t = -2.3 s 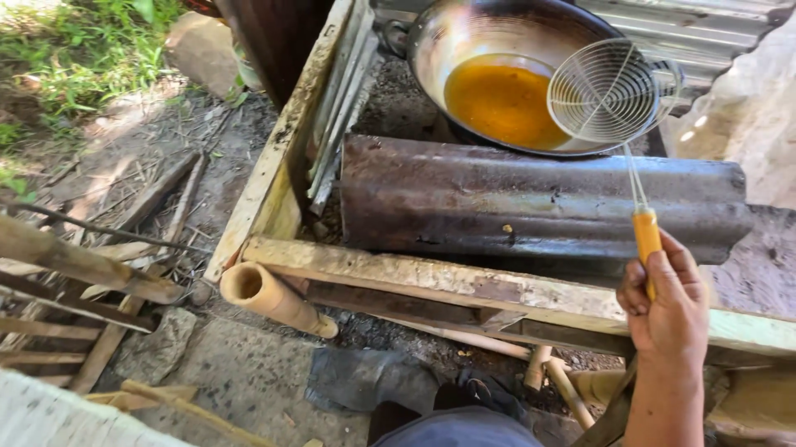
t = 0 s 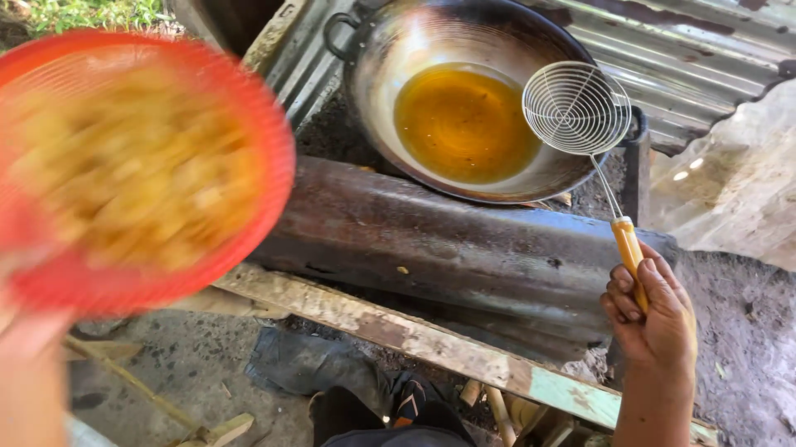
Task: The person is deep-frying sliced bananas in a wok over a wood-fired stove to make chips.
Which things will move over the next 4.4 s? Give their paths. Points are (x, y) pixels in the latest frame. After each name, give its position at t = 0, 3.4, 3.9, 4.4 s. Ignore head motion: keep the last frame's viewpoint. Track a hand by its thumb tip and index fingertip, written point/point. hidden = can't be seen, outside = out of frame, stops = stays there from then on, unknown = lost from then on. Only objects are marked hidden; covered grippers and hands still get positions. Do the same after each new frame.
wire skimmer with orange handle: (595, 161) (547, 152) (526, 148) (499, 154)
right hand: (647, 264)/(631, 237) (586, 241)/(599, 220) (562, 229)/(575, 209) (470, 274)/(480, 244)

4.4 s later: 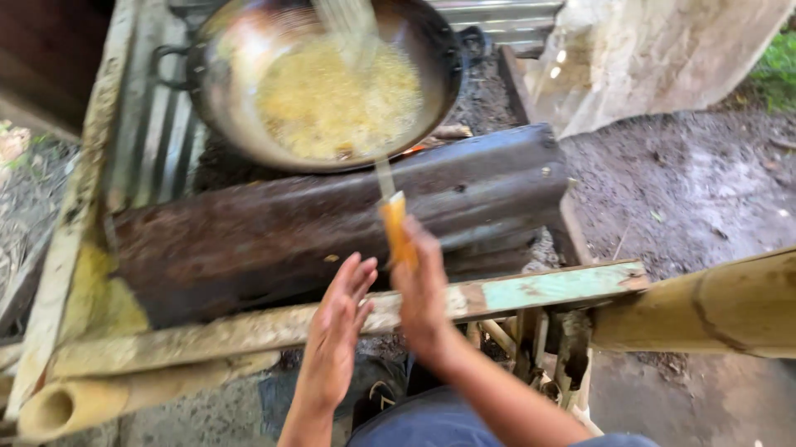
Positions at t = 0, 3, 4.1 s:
wire skimmer with orange handle: (377, 143) (307, 126) (432, 127)
left hand: (326, 306)/(343, 273) (369, 235)/(369, 229) (386, 252)/(392, 254)
right hand: (402, 266)/(399, 234) (568, 162)/(571, 155) (489, 146)/(486, 130)

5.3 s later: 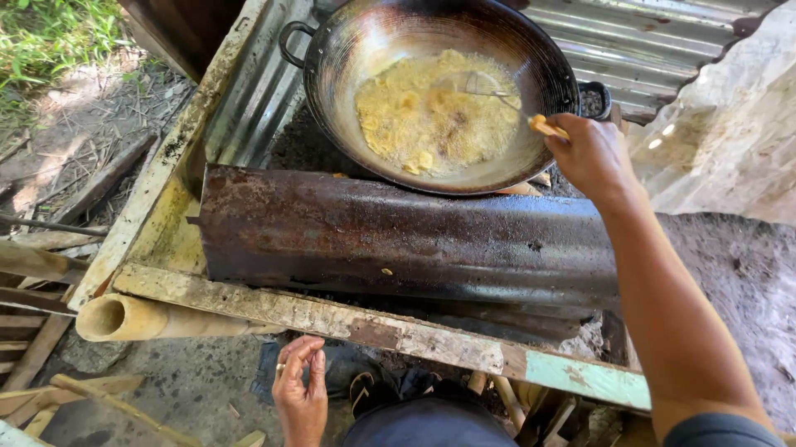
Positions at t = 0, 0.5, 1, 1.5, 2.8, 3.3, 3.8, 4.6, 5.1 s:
wire skimmer with orange handle: (500, 97) (483, 86) (485, 131) (466, 133) (436, 145) (418, 106) (495, 105) (492, 65) (510, 109)
left hand: (320, 353)/(321, 344) (308, 394)/(304, 385) (284, 361)/(283, 350) (268, 349)/(268, 340) (284, 334)/(285, 325) (266, 353)/(266, 343) (263, 354)/(263, 344) (254, 362)/(252, 350) (254, 359)/(253, 348)
right hand: (548, 139)/(548, 122) (518, 118)/(518, 109) (543, 154)/(544, 141) (502, 213)/(505, 186) (485, 208)/(488, 186) (461, 152)/(465, 135) (526, 138)/(531, 120) (506, 107)/(506, 90) (573, 141)/(563, 121)

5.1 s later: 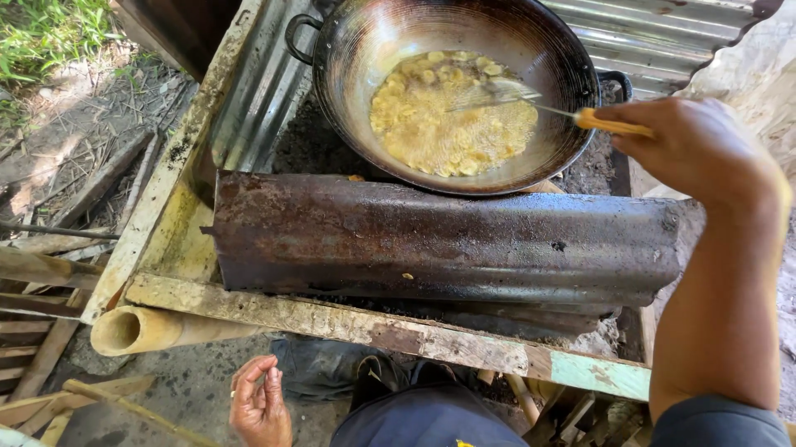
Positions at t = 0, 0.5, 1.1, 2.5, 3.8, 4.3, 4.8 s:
wire skimmer with orange handle: (535, 104) (511, 76) (493, 99) (523, 142) (556, 120) (559, 121) (537, 118)
batch of banana slices: (453, 113) (455, 102) (458, 115) (462, 109) (462, 121) (473, 125) (482, 127)
left hand: (272, 370)/(270, 359) (287, 367)/(287, 356) (298, 362)/(298, 352) (308, 357)/(309, 348) (346, 428)/(344, 418) (359, 423)/(356, 413) (345, 412)/(341, 402)
right hand: (604, 138)/(592, 116) (555, 127)/(550, 104) (539, 132)/(536, 112) (588, 187)/(582, 162) (596, 137)/(594, 120) (606, 150)/(608, 127) (598, 135)/(585, 109)

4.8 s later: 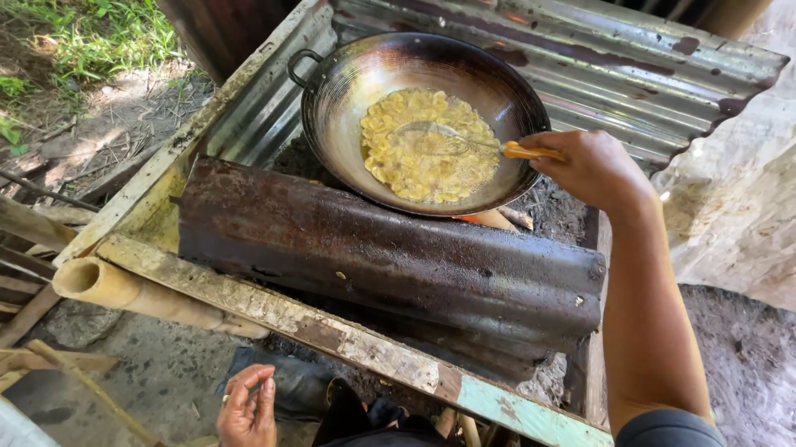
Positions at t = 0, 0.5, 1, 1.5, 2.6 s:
wire skimmer with orange handle: (475, 143) (466, 124) (449, 125) (481, 115) (493, 128)
left hand: (270, 382)/(268, 372) (269, 392)/(268, 381) (252, 351)/(254, 340) (246, 352)/(244, 347) (260, 346)/(262, 339)
right hand: (524, 164)/(517, 142) (491, 142)/(485, 127) (480, 139)/(475, 125) (529, 134)/(518, 125) (528, 150)/(526, 136)

